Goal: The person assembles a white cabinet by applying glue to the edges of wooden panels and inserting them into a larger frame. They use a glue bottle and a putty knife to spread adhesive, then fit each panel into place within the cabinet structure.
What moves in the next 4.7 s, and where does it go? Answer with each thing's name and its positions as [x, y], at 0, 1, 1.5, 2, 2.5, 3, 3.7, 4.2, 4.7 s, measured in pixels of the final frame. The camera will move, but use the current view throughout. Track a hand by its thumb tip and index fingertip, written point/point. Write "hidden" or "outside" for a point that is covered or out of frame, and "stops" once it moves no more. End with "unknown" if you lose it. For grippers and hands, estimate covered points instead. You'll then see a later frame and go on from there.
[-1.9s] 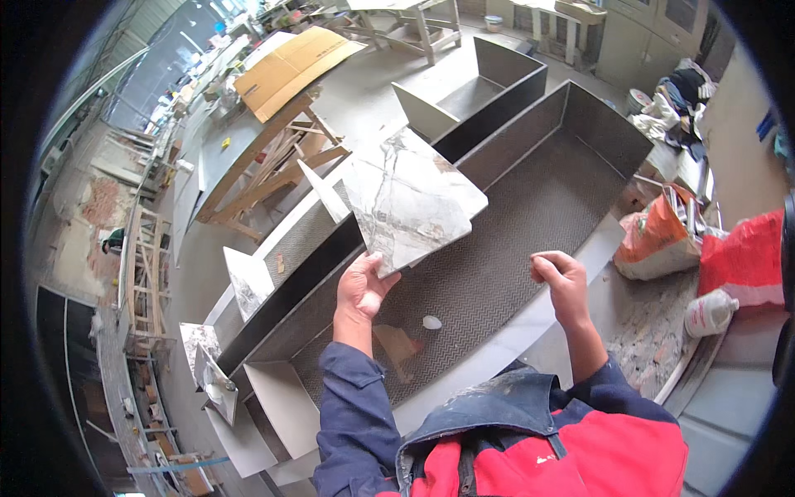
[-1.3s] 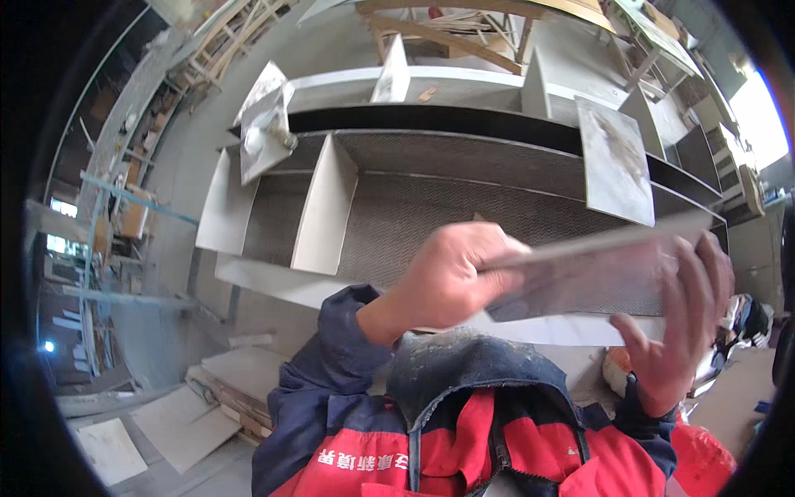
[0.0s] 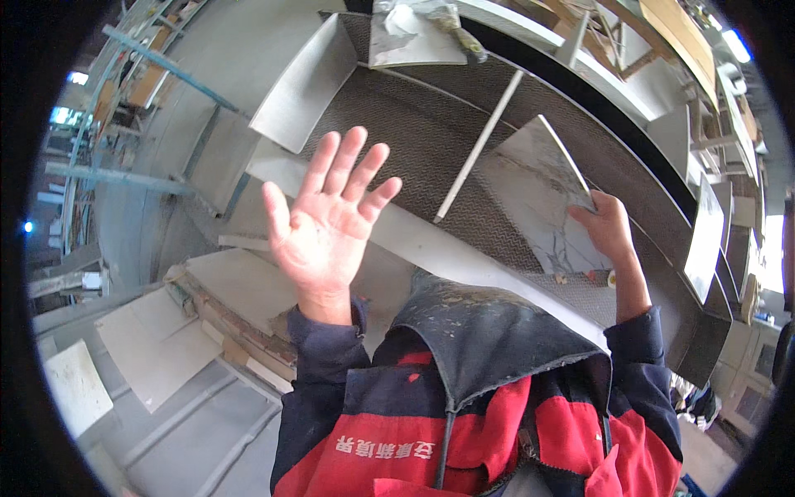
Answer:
white marble-patterned panel: [540, 199] [532, 180] [533, 181] [530, 181] [530, 184] [539, 188] [543, 197] stops
small white glue bottle: [601, 278] [601, 278] [601, 278] [601, 278] [601, 278] [601, 278] [607, 286] [600, 134] [551, 100]
left hand: [262, 181]/[335, 130] [455, 157]/[456, 136] [479, 157]/[479, 131] [476, 154]/[480, 133] [459, 124]/[470, 142] [464, 129]/[465, 132] [459, 132]/[461, 134] [481, 142]/[478, 143] [490, 145]/[479, 139]
right hand: [572, 212]/[576, 209] [570, 203]/[576, 203] [564, 206]/[568, 203] [559, 204]/[565, 204] [555, 205]/[562, 204] [545, 206]/[553, 196] [604, 280]/[611, 284] [599, 141]/[605, 129] [550, 103]/[556, 96]

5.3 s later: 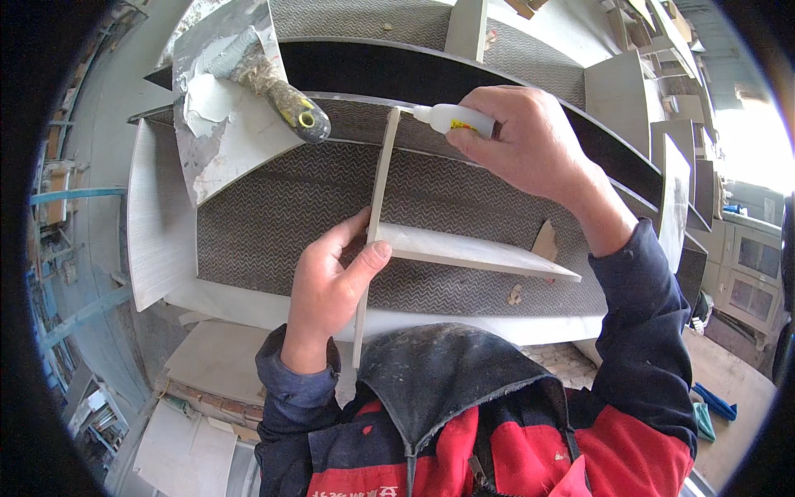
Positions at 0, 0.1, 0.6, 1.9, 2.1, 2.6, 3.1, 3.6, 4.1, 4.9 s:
white marble-patterned panel: [472, 252] [472, 252] [472, 252] [467, 242] [474, 252] [460, 290] [410, 263] [486, 303] [555, 265] [536, 252]
small white glue bottle: [457, 119] [457, 120] [460, 120] [575, 277] [575, 288] [547, 360] [628, 320] [647, 278] stops
left hand: [388, 242]/[374, 211] [388, 242]/[375, 212] [389, 241]/[374, 210] [345, 238]/[344, 215] [380, 304]/[352, 245] [468, 280]/[459, 273] [427, 281]/[417, 257] [521, 350]/[504, 329] [569, 273]/[557, 266] [558, 263]/[545, 252]
right hand: [457, 137]/[465, 117] [456, 137]/[464, 118] [457, 135]/[468, 120] [528, 255]/[532, 244] [528, 265]/[533, 254] [504, 342]/[513, 330] [606, 304]/[604, 302] [634, 267]/[636, 261] [630, 269]/[635, 264] [629, 278]/[631, 271]

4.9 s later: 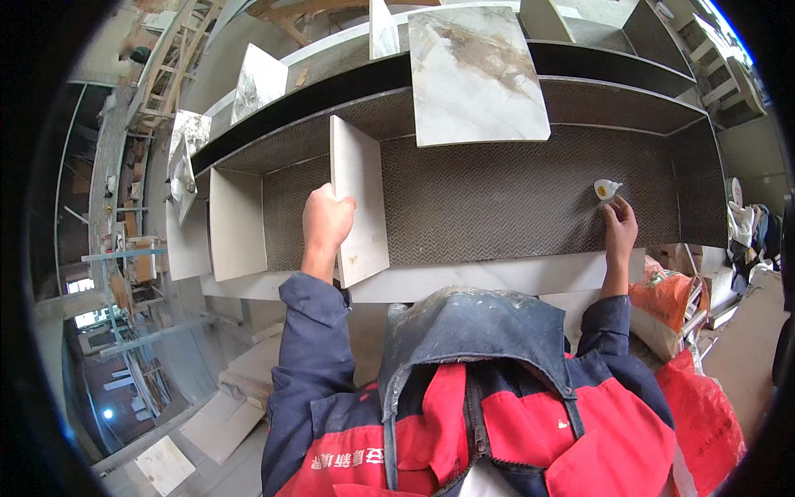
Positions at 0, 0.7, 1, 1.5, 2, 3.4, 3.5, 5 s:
white marble-patterned panel: [359, 201] [357, 193] [356, 194] [357, 195] [355, 186] [335, 204] [325, 212] [222, 327]
left hand: [348, 201]/[345, 197] [347, 191]/[342, 187] [349, 191]/[339, 181] [344, 223]/[323, 193] [360, 189]/[329, 144] [327, 221]/[325, 222] [312, 233]/[314, 232] [210, 343]/[219, 324]
right hand: [607, 205]/[615, 196] [606, 207]/[614, 197] [617, 207]/[625, 195] [600, 208]/[608, 190] [571, 214]/[572, 198] [484, 216]/[477, 201] [475, 212]/[468, 195] [180, 157]/[180, 146]

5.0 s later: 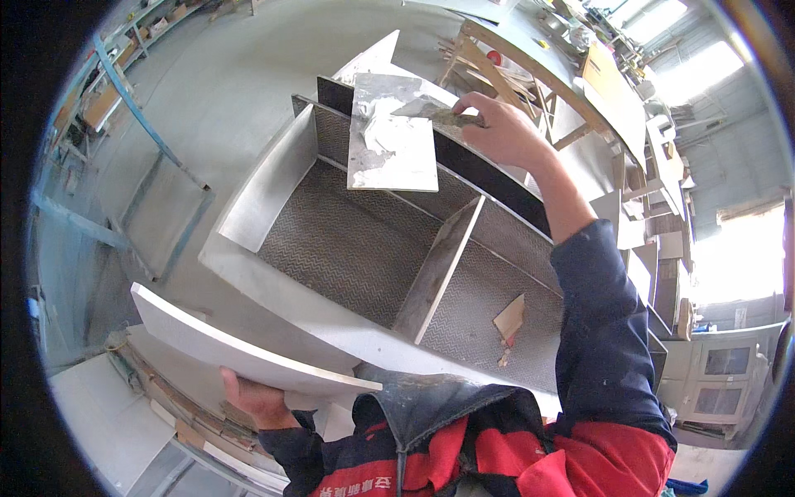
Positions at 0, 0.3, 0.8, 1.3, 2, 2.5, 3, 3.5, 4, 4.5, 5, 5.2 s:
white marble-patterned panel: [242, 352] [242, 350] [238, 350] [339, 363] [436, 405] [409, 398] [393, 382] [408, 370] [408, 362] [340, 341] [260, 338] [256, 332]
putty knife: [441, 114] [413, 136] [431, 142] [467, 262] [563, 416] [579, 393] [608, 356] [584, 347] [552, 349] [530, 233] [406, 135] [420, 140]
left hand: [215, 371]/[227, 339] [216, 371]/[227, 338] [214, 373]/[222, 340] [296, 402]/[286, 373] [399, 442]/[382, 420] [364, 435]/[348, 404] [347, 426]/[330, 386] [362, 412]/[350, 378] [362, 404]/[353, 373] [298, 368]/[283, 324] [227, 360]/[234, 328] [222, 356]/[237, 323]
right hand: [460, 130]/[457, 112] [440, 152]/[429, 133] [454, 151]/[448, 136] [538, 245]/[501, 221] [586, 375]/[573, 363] [606, 361]/[596, 342] [630, 338]/[623, 313] [609, 320]/[597, 296] [579, 323]/[562, 301] [557, 246]/[543, 216] [429, 152]/[425, 135] [446, 155]/[439, 139]

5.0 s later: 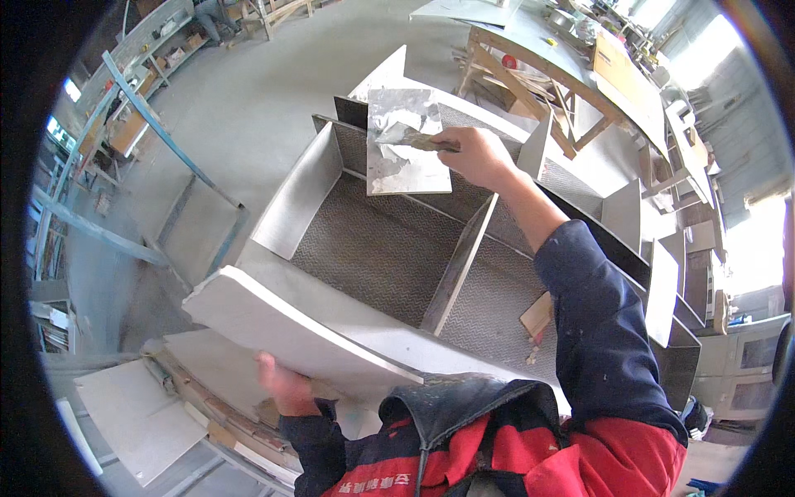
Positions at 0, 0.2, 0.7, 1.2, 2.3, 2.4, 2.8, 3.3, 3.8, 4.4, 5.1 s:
white marble-patterned panel: [292, 335] [289, 329] [297, 299] [398, 317] [410, 307] [411, 307] [374, 301] [333, 296] [252, 305] [197, 371] [382, 461]
putty knife: [420, 142] [434, 146] [454, 140] [541, 274] [605, 324] [600, 335] [581, 355] [572, 337] [477, 169] [440, 162] [440, 162]
left hand: [259, 353]/[268, 326] [255, 350]/[271, 322] [268, 339]/[276, 306] [356, 363]/[356, 319] [360, 346]/[384, 302] [362, 346]/[387, 302] [328, 342]/[349, 291] [289, 337]/[312, 287] [238, 336]/[260, 300] [207, 358]/[221, 368] [376, 454]/[404, 460]
right hand: [444, 156]/[439, 141] [461, 158]/[454, 144] [489, 155]/[474, 137] [577, 293]/[551, 259] [605, 344]/[607, 308] [604, 353]/[601, 316] [593, 368]/[586, 337] [583, 356]/[581, 327] [494, 193]/[493, 168] [542, 258]/[544, 238] [521, 347]/[518, 342]

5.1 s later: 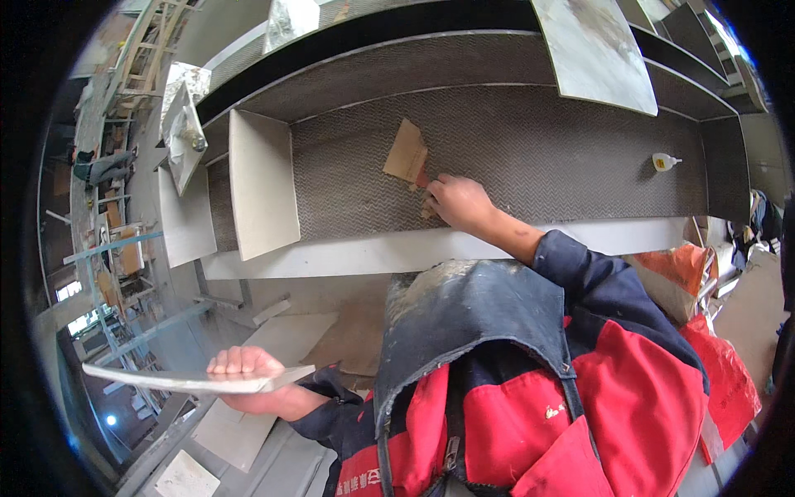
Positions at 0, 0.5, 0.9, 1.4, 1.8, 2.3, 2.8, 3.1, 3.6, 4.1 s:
white marble-patterned panel: [199, 380] [249, 257] [301, 204] [304, 209] [298, 209] [231, 269] [256, 259] [263, 246] [268, 236] [264, 240]
small cardboard shim: [427, 205] [361, 164] [177, 123] [176, 143] [220, 108] [117, 209] [136, 195] [149, 177] [152, 158] [143, 166]
small cardboard shim: hidden hidden hidden hidden hidden [433, 211] [435, 206] [403, 199] [325, 271] [318, 272]
left hand: [206, 377]/[219, 379] [229, 299]/[240, 263] [261, 246]/[283, 213] [266, 251]/[288, 216] [259, 248]/[280, 212] [217, 286]/[229, 255] [229, 282]/[243, 252] [231, 274]/[247, 240] [233, 263]/[252, 227] [231, 266]/[249, 230]
right hand: [434, 198]/[431, 192] [368, 164]/[373, 165] [184, 110]/[189, 122] [177, 124]/[182, 141] [188, 97]/[199, 105] [445, 215]/[442, 205] [440, 212]/[441, 208] [411, 194]/[413, 201] [330, 255]/[336, 263] [320, 264]/[329, 263]

